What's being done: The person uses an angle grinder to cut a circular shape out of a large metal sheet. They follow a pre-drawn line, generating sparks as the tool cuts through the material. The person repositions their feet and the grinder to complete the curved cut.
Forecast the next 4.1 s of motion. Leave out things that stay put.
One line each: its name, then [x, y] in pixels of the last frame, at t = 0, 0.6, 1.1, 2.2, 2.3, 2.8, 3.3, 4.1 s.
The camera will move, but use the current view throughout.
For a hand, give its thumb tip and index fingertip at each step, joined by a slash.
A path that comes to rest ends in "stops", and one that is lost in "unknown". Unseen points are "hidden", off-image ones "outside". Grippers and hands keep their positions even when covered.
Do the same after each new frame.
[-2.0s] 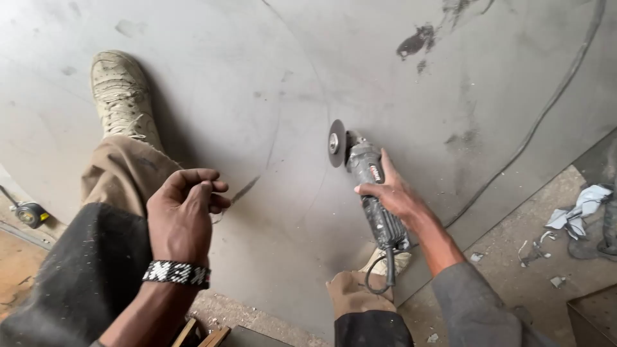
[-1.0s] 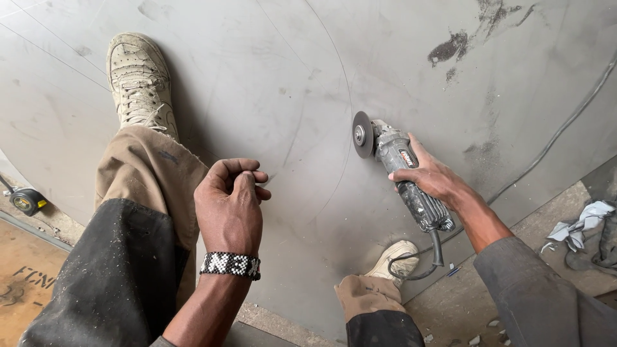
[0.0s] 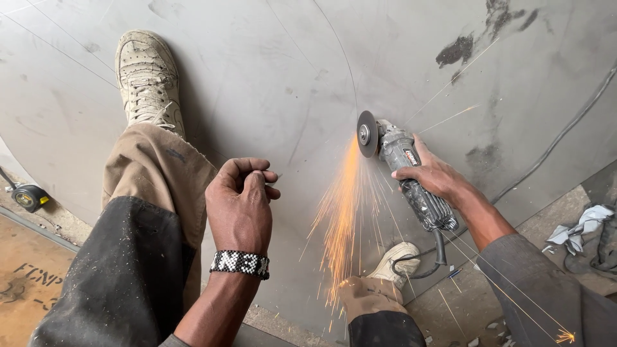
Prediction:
grey corded angle grinder: [406, 170] [404, 162] [403, 154] [403, 157] [402, 154] [402, 143] [404, 137] [400, 118]
left hand: [257, 178]/[271, 168] [240, 169]/[255, 156] [227, 162]/[242, 149] [222, 154]/[238, 141] [222, 153]/[238, 140] [209, 141]/[225, 125] [205, 132]/[221, 115] [189, 122]/[207, 104]
right hand: [385, 185]/[406, 139] [393, 166]/[413, 128] [388, 161]/[412, 122] [396, 160]/[416, 122] [394, 158]/[415, 120] [386, 153]/[411, 109] [393, 138]/[417, 102] [382, 127]/[405, 82]

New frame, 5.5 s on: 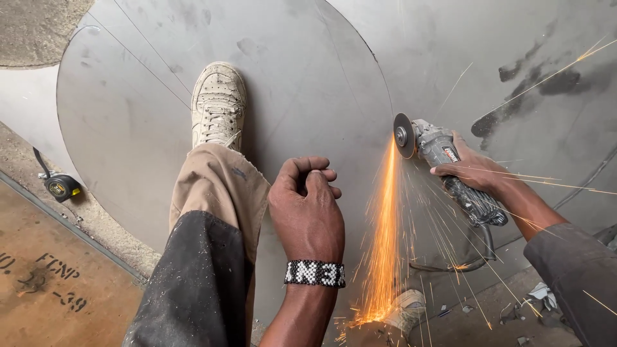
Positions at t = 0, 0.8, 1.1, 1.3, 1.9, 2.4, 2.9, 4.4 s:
grey corded angle grinder: [447, 166] [446, 155] [446, 151] [447, 148] [447, 141] [448, 131] [444, 124] [437, 102]
left hand: [314, 182]/[330, 169] [307, 179]/[323, 164] [307, 179]/[323, 163] [306, 176]/[325, 161] [306, 175]/[324, 161] [305, 173]/[326, 157] [302, 170]/[322, 156] [295, 168]/[316, 152]
right hand: [434, 172]/[455, 130] [431, 160]/[455, 117] [431, 156]/[456, 112] [433, 152]/[457, 109] [431, 145]/[454, 98] [429, 136]/[454, 87] [426, 130]/[445, 84] [418, 111]/[437, 59]

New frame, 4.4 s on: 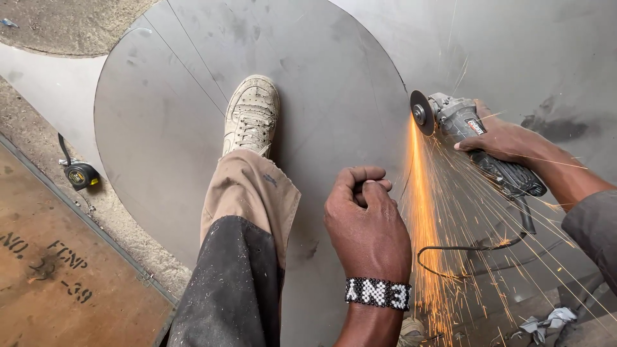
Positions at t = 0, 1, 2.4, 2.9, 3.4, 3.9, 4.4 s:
grey corded angle grinder: [472, 139] [472, 128] [490, 153] [476, 295] [460, 261] [461, 245] [458, 243]
left hand: [366, 192]/[386, 179] [366, 187]/[387, 177] [394, 185]/[420, 171] [428, 241]/[444, 235] [414, 247]/[429, 241] [412, 228]/[426, 220] [411, 225]/[425, 216]
right hand: [456, 145]/[475, 100] [452, 132]/[479, 85] [476, 155]/[507, 118] [459, 299]/[477, 266] [453, 266]/[470, 235] [453, 249]/[472, 217] [448, 244]/[469, 213]

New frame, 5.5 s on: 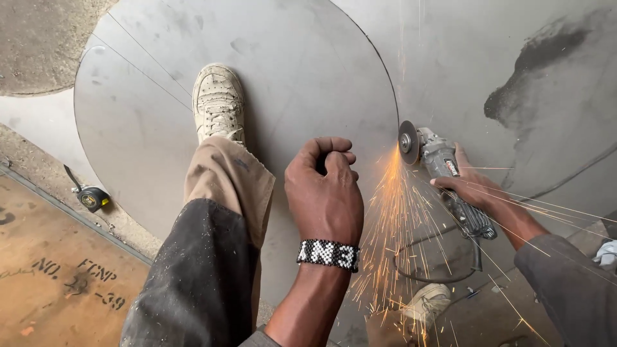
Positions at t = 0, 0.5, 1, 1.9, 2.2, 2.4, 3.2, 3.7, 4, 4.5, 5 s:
grey corded angle grinder: [446, 178] [447, 175] [448, 165] [445, 146] [443, 148] [443, 140] [443, 131] [440, 120] [438, 121] [435, 109] [433, 103]
left hand: [334, 163]/[353, 151] [331, 159]/[352, 146] [326, 157]/[346, 143] [320, 155]/[341, 140] [320, 153]/[340, 137] [319, 154]/[339, 138] [314, 148]/[337, 130] [307, 144]/[330, 130] [306, 145]/[330, 130] [300, 147]/[326, 131] [296, 140]/[320, 124]
right hand: [433, 186]/[457, 143] [427, 183]/[456, 136] [432, 172]/[457, 126] [430, 150]/[456, 100] [427, 152]/[454, 101] [426, 146]/[456, 95] [426, 136]/[453, 83] [422, 125]/[447, 71] [422, 127]/[446, 72] [418, 115]/[442, 58] [415, 112]/[437, 51]

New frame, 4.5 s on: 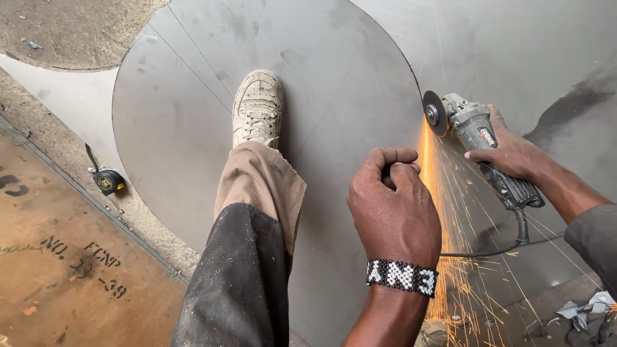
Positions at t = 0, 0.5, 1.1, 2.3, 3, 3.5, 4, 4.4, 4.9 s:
grey corded angle grinder: [482, 148] [481, 143] [479, 131] [478, 103] [476, 96] [487, 100] [525, 132] outside outside
left hand: [394, 177]/[419, 165] [395, 171]/[419, 160] [388, 173]/[415, 160] [386, 163]/[417, 143] [381, 156]/[414, 139] [378, 156]/[411, 139] [431, 97]/[470, 78] [414, 226]/[434, 214] outside
right hand: [466, 152]/[495, 102] [465, 150]/[492, 95] [462, 138]/[487, 81] [458, 113]/[480, 50] [456, 108]/[477, 42] [468, 110]/[483, 49] [509, 136]/[536, 81] outside outside

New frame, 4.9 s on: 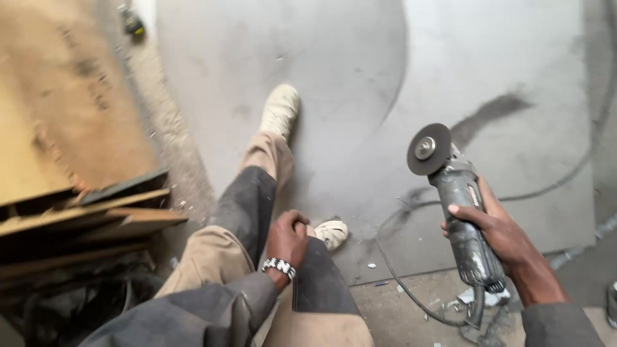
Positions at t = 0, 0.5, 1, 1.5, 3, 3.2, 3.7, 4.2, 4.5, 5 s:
grey corded angle grinder: [463, 210] [298, 193] [216, 181] [224, 196] [232, 190] stops
left hand: [297, 227]/[307, 226] [219, 259]/[230, 254] [213, 258]/[221, 251] [232, 272]/[238, 263] [215, 268]/[219, 260] [213, 269]/[217, 260] [183, 267]/[188, 260] [187, 267]/[191, 260] [192, 265]/[194, 257] [192, 265]/[194, 257]
right hand: [452, 207]/[465, 170] [283, 197]/[301, 164] [201, 189]/[213, 155] [212, 211]/[221, 173] [227, 203]/[225, 174] stops

